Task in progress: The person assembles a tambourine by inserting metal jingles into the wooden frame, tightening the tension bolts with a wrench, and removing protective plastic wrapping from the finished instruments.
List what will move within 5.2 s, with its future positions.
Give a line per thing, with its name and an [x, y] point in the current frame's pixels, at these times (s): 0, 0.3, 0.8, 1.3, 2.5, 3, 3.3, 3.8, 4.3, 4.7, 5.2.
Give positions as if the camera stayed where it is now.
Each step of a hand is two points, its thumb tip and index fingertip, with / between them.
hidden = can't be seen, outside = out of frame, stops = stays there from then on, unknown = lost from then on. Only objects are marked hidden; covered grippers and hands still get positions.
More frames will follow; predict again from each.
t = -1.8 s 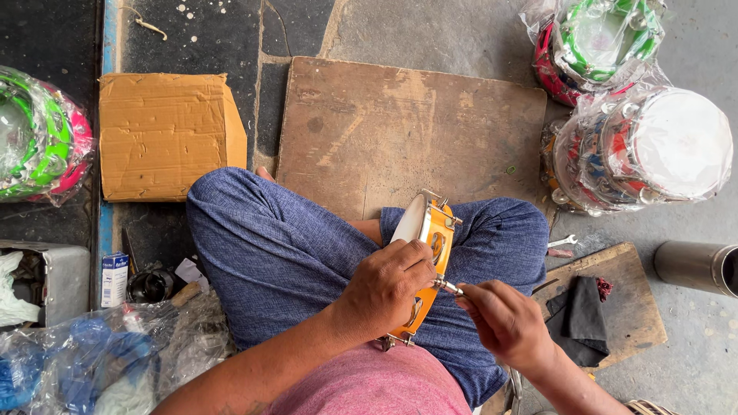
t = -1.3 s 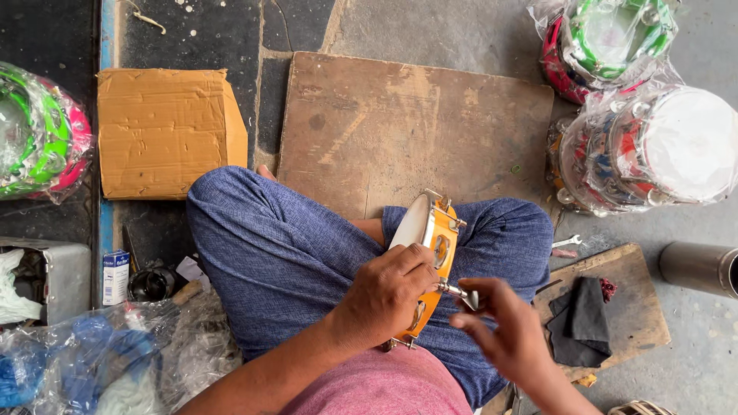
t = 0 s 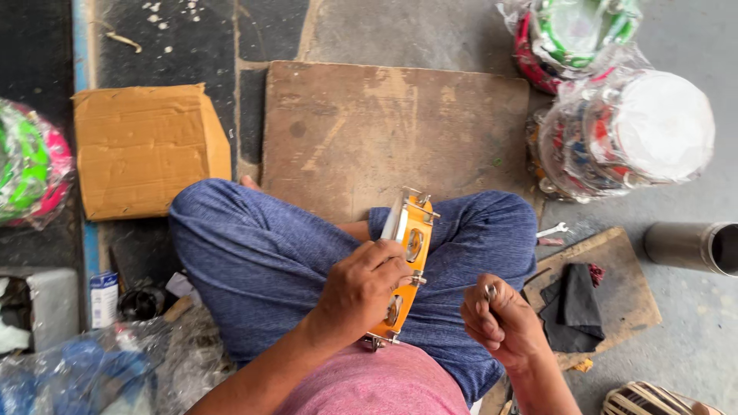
yellow tambourine with white drumhead: [398, 267] [403, 267] [394, 262] [406, 256] [402, 265] [409, 254] [410, 263] [412, 269] [411, 276] [413, 283] [406, 285]
small metal tuning key: [489, 294] [498, 341] [497, 341] [463, 320] [432, 318] [452, 293] [464, 278] [452, 266] [446, 289] [448, 292] [436, 287]
left hand: [409, 281]/[406, 271] [409, 288]/[407, 278] [395, 283]/[396, 273] [421, 341]/[418, 323] [444, 292]/[445, 284] [458, 248]/[461, 232] [433, 254]/[435, 240] [432, 264]/[432, 252] [433, 285]/[435, 276] [418, 291]/[429, 274] [416, 289]/[424, 275]
right hand: [492, 282]/[485, 306] [502, 323]/[488, 343] [504, 324]/[485, 348] [476, 312]/[462, 329] [445, 308]/[433, 316] [445, 310]/[439, 320] [466, 286]/[458, 284] [455, 275]/[460, 257] [459, 273]/[452, 302] [450, 311]/[460, 281] [450, 282]/[443, 305]

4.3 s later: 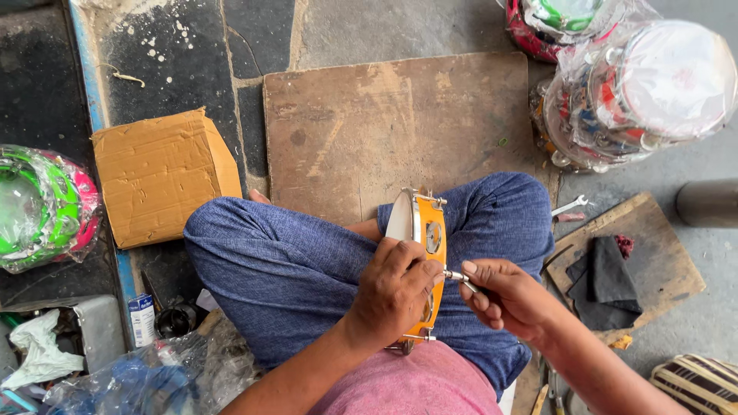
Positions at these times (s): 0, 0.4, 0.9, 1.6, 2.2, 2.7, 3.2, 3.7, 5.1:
yellow tambourine with white drumhead: [417, 267] [421, 274] [415, 277] [419, 279] [427, 251] [420, 268] [417, 270] [417, 268] [400, 265]
small metal tuning key: [460, 278] [458, 280] [448, 276] [452, 278] [469, 290] [452, 287] [454, 292] [449, 290] [462, 287]
left hand: [440, 274]/[440, 265] [427, 281]/[434, 264] [425, 279]/[430, 265] [427, 267]/[422, 257] [417, 256]/[429, 247] [418, 284]/[425, 270] [422, 292]/[427, 282] [419, 286]/[421, 278] [408, 242]/[402, 238]
right hand: [471, 261]/[468, 289] [462, 298]/[468, 268] [461, 270]/[458, 294] [465, 265]/[459, 293] [472, 302]/[469, 291] [460, 297]/[458, 275] [458, 293]/[454, 286] [449, 309]/[455, 279] [465, 287]/[458, 293]

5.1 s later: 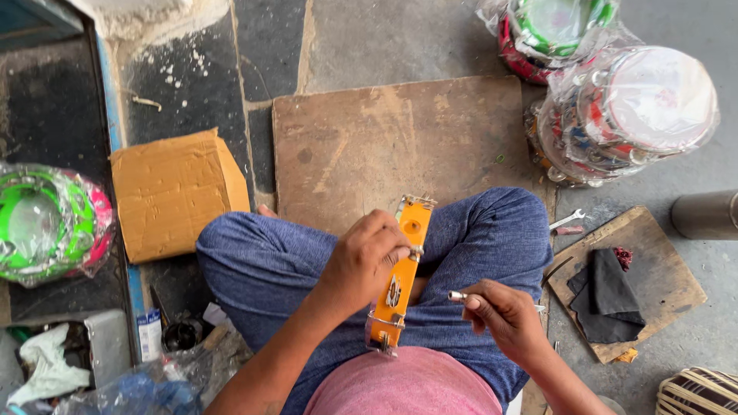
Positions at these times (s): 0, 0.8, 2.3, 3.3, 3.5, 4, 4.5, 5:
yellow tambourine with white drumhead: [400, 273] [409, 267] [420, 267] [427, 277] [417, 271] [417, 277] [395, 281] [404, 275]
small metal tuning key: [461, 297] [440, 278] [494, 274] [494, 285] [486, 281] [463, 265] [431, 286] [431, 289]
left hand: [407, 251]/[401, 247] [415, 276]/[412, 266] [494, 273]/[489, 261] [497, 289]/[487, 275] [484, 284]/[475, 272] [462, 265]/[448, 261] [427, 289]/[415, 280] [406, 273]/[421, 257]
right hand: [464, 297]/[457, 304] [449, 291]/[442, 267] outside [281, 409]/[305, 381] [273, 358]/[292, 336] [266, 385]/[264, 369] [439, 310]/[443, 266] [437, 301]/[440, 281]

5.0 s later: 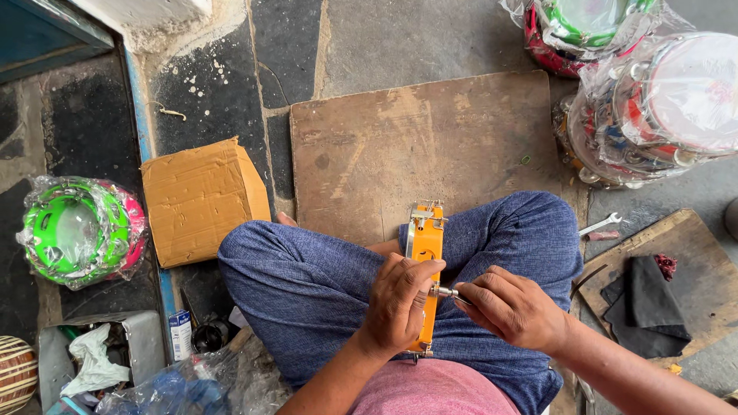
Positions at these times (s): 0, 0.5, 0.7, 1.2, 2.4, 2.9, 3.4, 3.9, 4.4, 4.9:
yellow tambourine with white drumhead: [422, 280] [423, 281] [429, 285] [426, 300] [415, 302] [417, 286] [415, 287] [411, 289] [417, 297] [411, 296]
small metal tuning key: [452, 293] [453, 301] [461, 317] [464, 342] [449, 299] [458, 295] [451, 294] [453, 297] [459, 305] [457, 355]
left hand: [425, 278]/[439, 262] [425, 245]/[422, 218] [439, 244]/[440, 228] [440, 282]/[436, 252] [420, 295]/[416, 286] [428, 294]/[425, 284] [425, 293]/[420, 284] [422, 297]/[417, 289] [436, 237]/[432, 225] [422, 277]/[418, 270]
right hand: [459, 306]/[461, 286] [465, 295]/[470, 318] [473, 310]/[477, 332] [479, 339]/[482, 355] [458, 310]/[457, 291] [464, 302]/[470, 297] [461, 312]/[465, 281] [467, 291]/[464, 311] [467, 307]/[464, 310] [478, 353]/[483, 355]

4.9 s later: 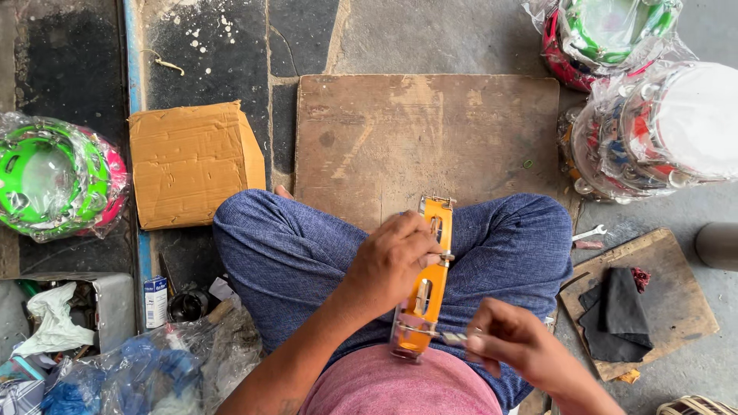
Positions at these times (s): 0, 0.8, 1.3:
yellow tambourine with white drumhead: [423, 278] [435, 265] [432, 265]
small metal tuning key: [457, 339] [471, 287] [466, 281]
left hand: [437, 260]/[433, 252] [441, 280]/[445, 272] [430, 274]/[437, 270]
right hand: [478, 339]/[482, 341] [477, 298]/[486, 289] [472, 293]/[478, 278]

